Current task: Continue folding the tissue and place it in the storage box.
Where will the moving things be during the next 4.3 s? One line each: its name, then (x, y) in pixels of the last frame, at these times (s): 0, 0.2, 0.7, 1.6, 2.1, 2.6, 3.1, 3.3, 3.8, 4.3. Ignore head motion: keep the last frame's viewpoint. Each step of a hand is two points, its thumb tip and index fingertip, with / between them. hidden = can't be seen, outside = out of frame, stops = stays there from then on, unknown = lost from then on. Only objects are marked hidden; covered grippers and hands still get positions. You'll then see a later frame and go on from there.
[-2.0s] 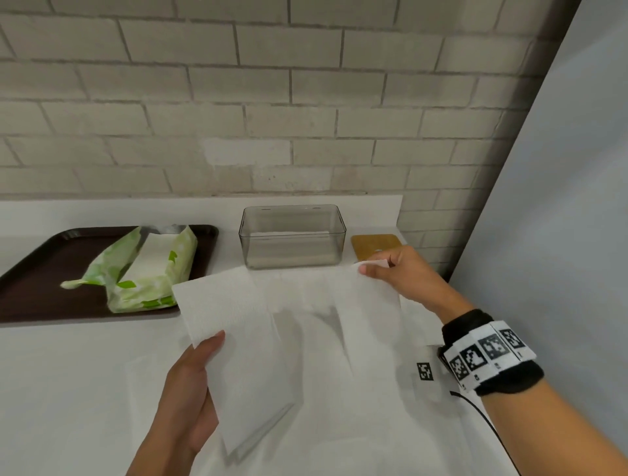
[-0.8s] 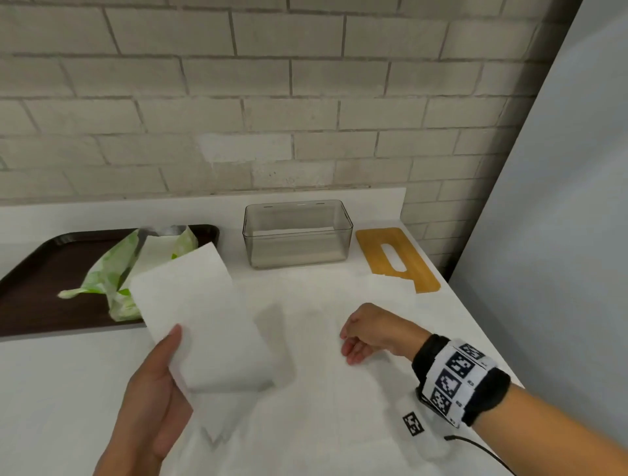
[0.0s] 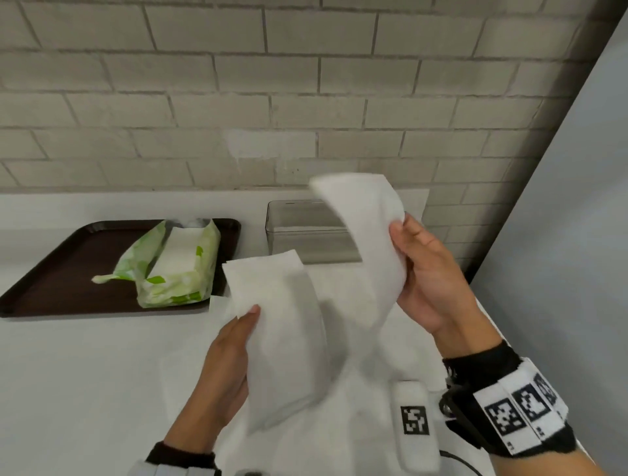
stack of folded white tissues: (281, 336) (291, 345) (268, 342) (316, 329) (334, 309) (332, 322) (341, 343) (340, 342) (357, 299) (354, 283)
white tissue sheet: (373, 245) (313, 316) hidden hidden hidden hidden hidden hidden hidden hidden
white tissue sheet: hidden hidden (364, 370) (320, 321) hidden hidden hidden hidden hidden hidden
left hand: (258, 307)/(273, 304) (268, 299)/(300, 297) (252, 321)/(264, 311) (293, 288)/(314, 286) (323, 286)/(316, 266) (279, 309)/(273, 290) (279, 357)/(293, 329) (291, 337)/(294, 324) (340, 293)/(341, 292) (329, 285)/(325, 259)
right hand: (390, 221)/(370, 212) (325, 253)/(326, 273) (340, 332)/(355, 310) (332, 273)/(334, 282) (342, 284)/(344, 264) (380, 323)/(383, 316) (386, 360)/(382, 325) (384, 347)/(381, 320) (361, 265)/(390, 240) (369, 264)/(379, 247)

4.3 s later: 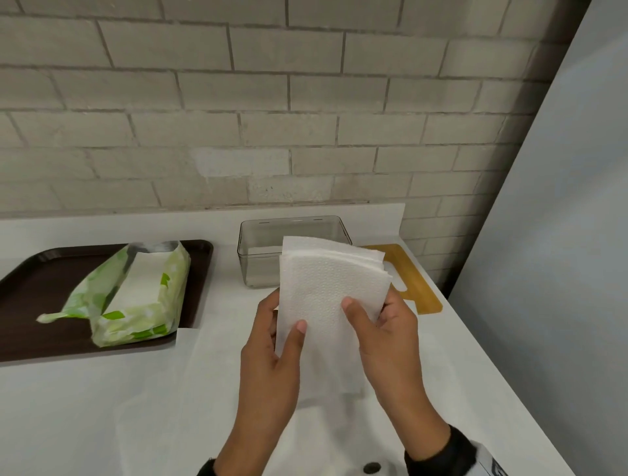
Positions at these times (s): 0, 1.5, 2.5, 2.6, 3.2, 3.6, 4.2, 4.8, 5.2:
stack of folded white tissues: (329, 316) (299, 377) (311, 350) (306, 341) (301, 338) (262, 321) (256, 361) (272, 368) (252, 365)
white tissue sheet: hidden hidden hidden hidden hidden hidden (367, 343) (286, 359) hidden
left hand: (302, 318)/(296, 291) (241, 382)/(250, 360) (295, 335)/(298, 318) (287, 330)/(290, 315) (296, 354)/(285, 331) (261, 320)/(250, 305) (256, 349)/(248, 333) (247, 324)/(266, 320) (238, 345)/(248, 333)
right hand: (344, 294)/(354, 276) (356, 372)/(349, 351) (309, 314)/(323, 286) (305, 321)/(314, 300) (303, 341)/(318, 309) (353, 344)/(343, 336) (385, 344)/(402, 335) (302, 289)/(305, 304) (332, 281)/(325, 283)

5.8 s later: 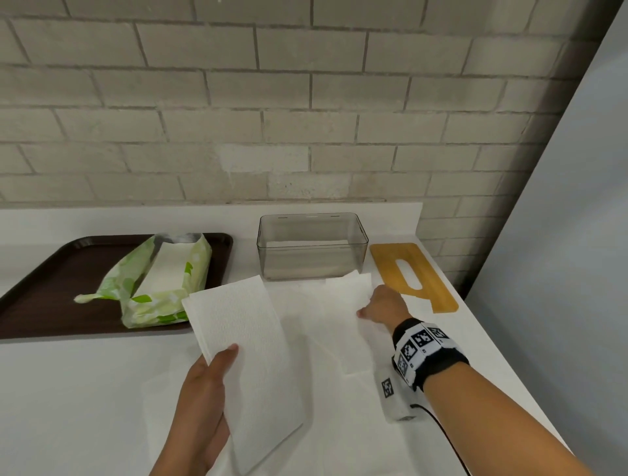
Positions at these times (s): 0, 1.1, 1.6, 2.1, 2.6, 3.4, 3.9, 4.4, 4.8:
stack of folded white tissues: (250, 365) (307, 326) (308, 336) (326, 355) (323, 352) (317, 333) (318, 329) (315, 325) (294, 317)
left hand: (239, 345)/(249, 335) (298, 323)/(290, 297) (299, 317)/(293, 296) (272, 361)/(281, 340) (264, 360)/(274, 338) (307, 325)/(308, 311) (305, 340)/(299, 307) (303, 336)/(300, 307) (287, 312)/(280, 295)
right hand: (356, 313)/(373, 303) (315, 315)/(314, 296) (304, 340)/(316, 304) (367, 347)/(374, 339) (369, 362)/(373, 348) (321, 316)/(326, 292) (319, 332)/(338, 304) (327, 323)/(339, 299) (309, 356)/(308, 324)

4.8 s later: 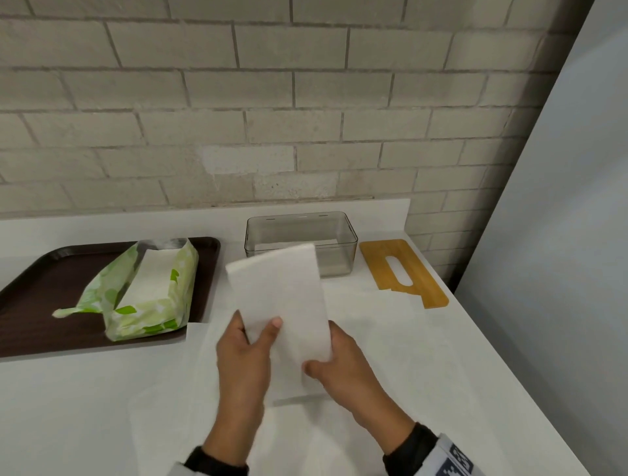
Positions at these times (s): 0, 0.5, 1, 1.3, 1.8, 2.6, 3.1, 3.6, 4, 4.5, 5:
stack of folded white tissues: (285, 322) (232, 357) (244, 361) (249, 350) (280, 351) (299, 334) (315, 348) (310, 362) (311, 363) (335, 329) (323, 330)
white tissue sheet: hidden (345, 350) (341, 340) (313, 280) (273, 352) hidden hidden hidden hidden hidden hidden
left hand: (277, 317)/(270, 300) (220, 342)/(215, 329) (233, 347)/(236, 337) (233, 336)/(243, 325) (236, 316)/(261, 317) (292, 317)/(281, 297) (246, 358)/(254, 339) (250, 372)/(261, 350) (247, 367)/(251, 350) (313, 332)/(315, 319) (305, 344)/(305, 314)
right hand: (302, 361)/(299, 328) (337, 334)/(352, 310) (336, 312)/(338, 306) (331, 267)/(323, 273) (295, 292)/(298, 310) (296, 325)/(311, 294) (357, 344)/(365, 335) (361, 370)/(349, 348) (358, 364)/(353, 340) (330, 298)/(346, 263) (325, 335)/(336, 308)

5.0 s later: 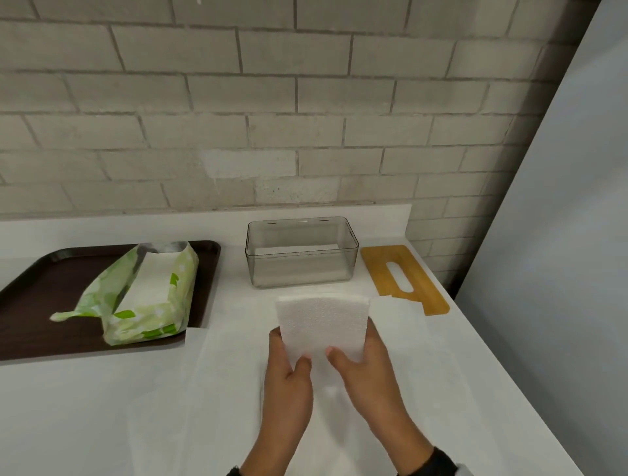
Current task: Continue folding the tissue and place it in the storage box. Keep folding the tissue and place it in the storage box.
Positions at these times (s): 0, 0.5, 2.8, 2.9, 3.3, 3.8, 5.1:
stack of folded white tissues: (323, 336) (327, 320) (301, 261) stops
second stack of folded white tissues: hidden hidden hidden hidden (263, 391) (269, 393) (285, 398)
white tissue sheet: hidden hidden hidden hidden (365, 386) (379, 369) (285, 392)
left hand: (305, 351)/(306, 321) (307, 340)/(315, 309) unknown
right hand: (326, 343)/(338, 316) (339, 333)/(345, 309) unknown

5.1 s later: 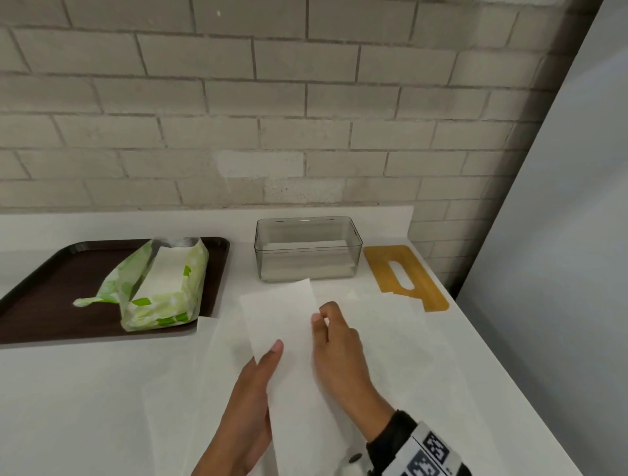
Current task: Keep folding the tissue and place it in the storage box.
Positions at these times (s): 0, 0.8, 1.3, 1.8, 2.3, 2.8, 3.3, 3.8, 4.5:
second stack of folded white tissues: (292, 378) (239, 359) (262, 368) (205, 378) (202, 378) (277, 380) (301, 331) (290, 348) (311, 364)
white tissue sheet: hidden (360, 329) (268, 358) hidden hidden hidden hidden hidden hidden
white tissue sheet: hidden hidden hidden (347, 423) (305, 396) (286, 379) hidden hidden hidden
left hand: (277, 339)/(298, 335) (224, 337)/(245, 331) (228, 329)/(269, 324) (186, 353)/(207, 342) (186, 353)/(203, 346) (236, 324)/(271, 326) (292, 314)/(285, 292) (267, 306)/(256, 291) (254, 381)/(263, 350)
right hand: (313, 310)/(312, 313) (364, 311)/(368, 310) (283, 311)/(297, 339) (306, 369)/(328, 370) (291, 369)/(303, 366) (298, 304)/(308, 332) (317, 307)/(318, 287) (317, 386)/(318, 370) (364, 379)/(356, 345)

